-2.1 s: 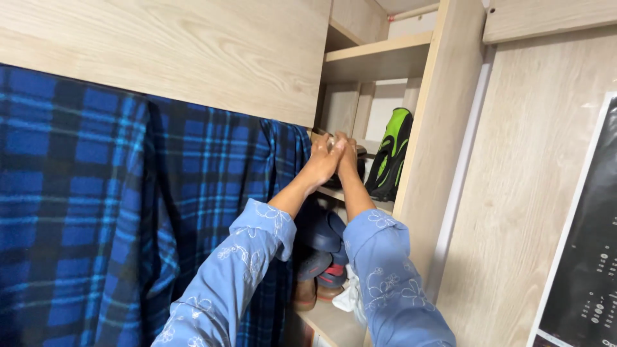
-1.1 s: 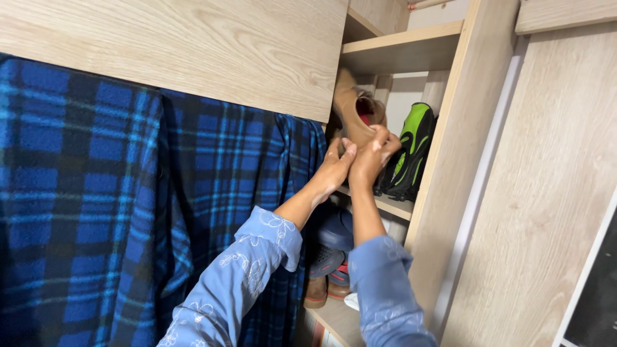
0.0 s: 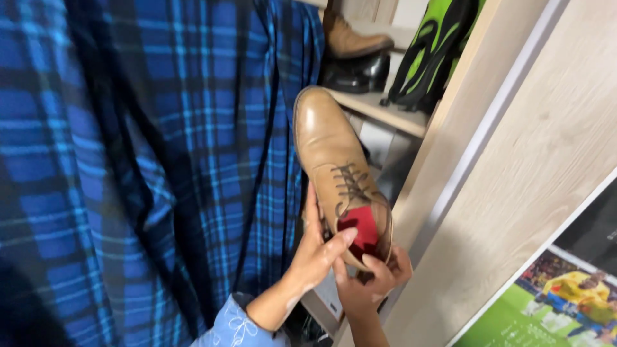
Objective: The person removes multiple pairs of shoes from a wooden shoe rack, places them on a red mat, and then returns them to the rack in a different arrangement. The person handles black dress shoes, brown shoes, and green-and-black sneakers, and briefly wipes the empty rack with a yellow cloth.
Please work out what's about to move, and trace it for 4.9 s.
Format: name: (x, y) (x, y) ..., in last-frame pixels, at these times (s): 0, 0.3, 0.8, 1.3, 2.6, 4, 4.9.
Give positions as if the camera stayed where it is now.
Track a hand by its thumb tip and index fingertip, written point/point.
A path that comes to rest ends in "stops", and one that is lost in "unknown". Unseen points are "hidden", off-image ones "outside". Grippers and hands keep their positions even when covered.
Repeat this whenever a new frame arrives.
tan leather lace-up shoe: (339, 173) (339, 234) (361, 337) outside hidden outside outside
left hand: (349, 232)/(313, 183) (349, 288)/(317, 237) outside/(337, 331) outside unknown
right hand: (338, 252)/(374, 258) (337, 308)/(372, 317) outside outside unknown

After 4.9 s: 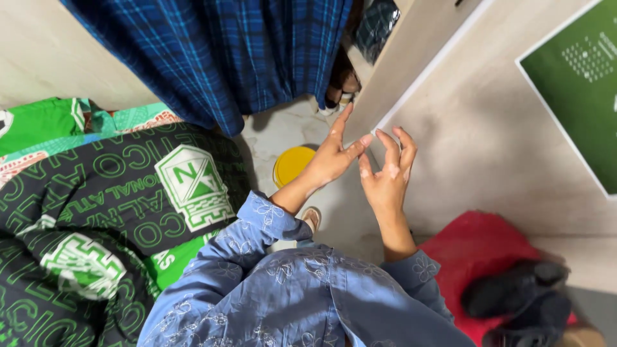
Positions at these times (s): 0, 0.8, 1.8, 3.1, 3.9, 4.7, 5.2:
left hand: (369, 140)/(349, 105) (389, 11)/outside outside outside outside outside outside
right hand: (363, 157)/(380, 132) (377, 1)/outside outside outside outside outside (396, 33)/(444, 2)

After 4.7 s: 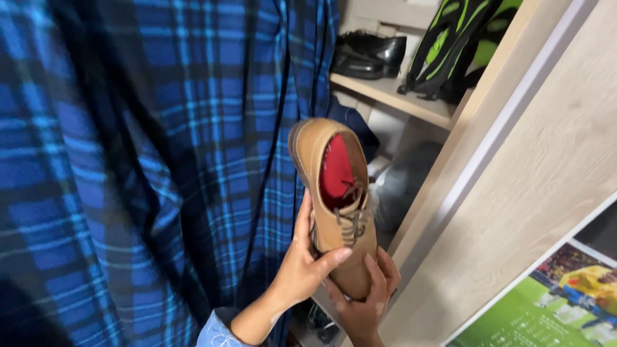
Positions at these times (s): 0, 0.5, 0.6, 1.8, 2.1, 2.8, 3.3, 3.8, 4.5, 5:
tan leather lace-up shoe: (339, 202) (352, 293) (359, 316) outside outside outside outside outside outside hidden
left hand: (348, 252)/(309, 190) outside/(325, 283) outside/(331, 304) outside outside outside outside outside outside outside
right hand: (327, 279)/(370, 258) outside outside outside unknown

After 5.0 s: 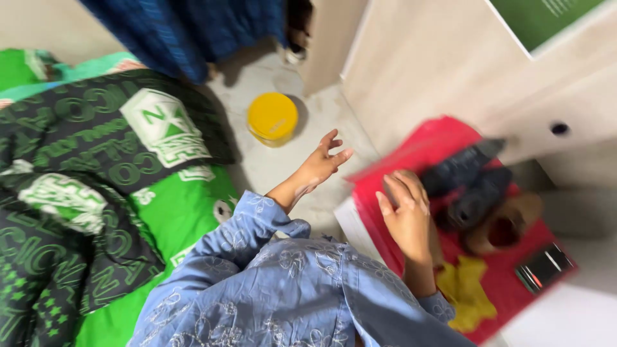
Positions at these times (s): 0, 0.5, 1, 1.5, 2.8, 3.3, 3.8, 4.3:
left hand: (349, 151)/(334, 131) (259, 88)/(246, 68) outside outside outside outside outside outside
right hand: (380, 194)/(390, 179) (305, 131)/(308, 113) (287, 21)/outside outside outside outside outside unknown

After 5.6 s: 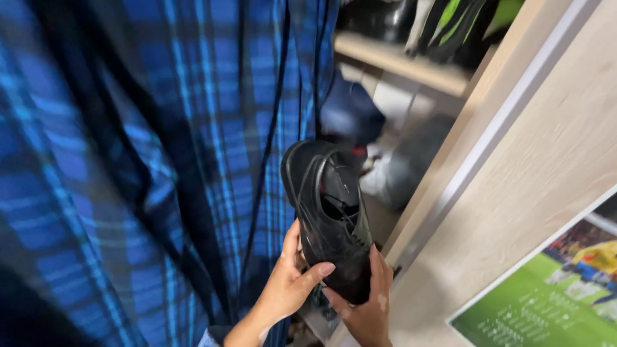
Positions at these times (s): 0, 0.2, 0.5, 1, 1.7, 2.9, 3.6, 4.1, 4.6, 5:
black leather dress shoe: (331, 217) (333, 252) (346, 321) outside outside outside outside stops
left hand: (330, 266)/(306, 214) (333, 302)/(309, 247) outside/(320, 318) outside outside outside outside outside outside outside
right hand: (327, 288)/(374, 248) (329, 329)/(375, 284) outside outside outside outside outside outside outside outside

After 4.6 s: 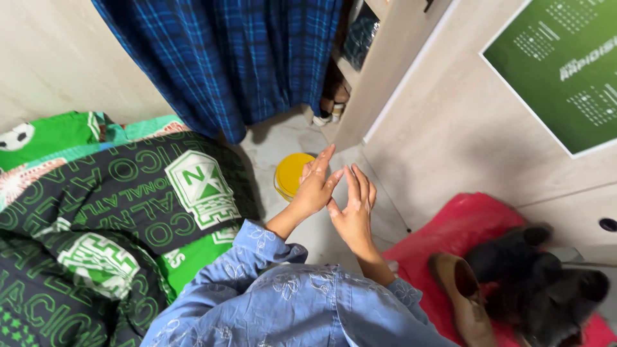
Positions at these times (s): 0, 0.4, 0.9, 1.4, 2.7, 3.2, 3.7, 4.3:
left hand: (341, 175)/(332, 147) (335, 129)/(327, 103) (362, 46)/(354, 20) (369, 5)/outside outside outside outside outside
right hand: (331, 201)/(348, 168) (328, 155)/(341, 119) (352, 77)/(368, 36) (358, 32)/outside outside outside outside outside

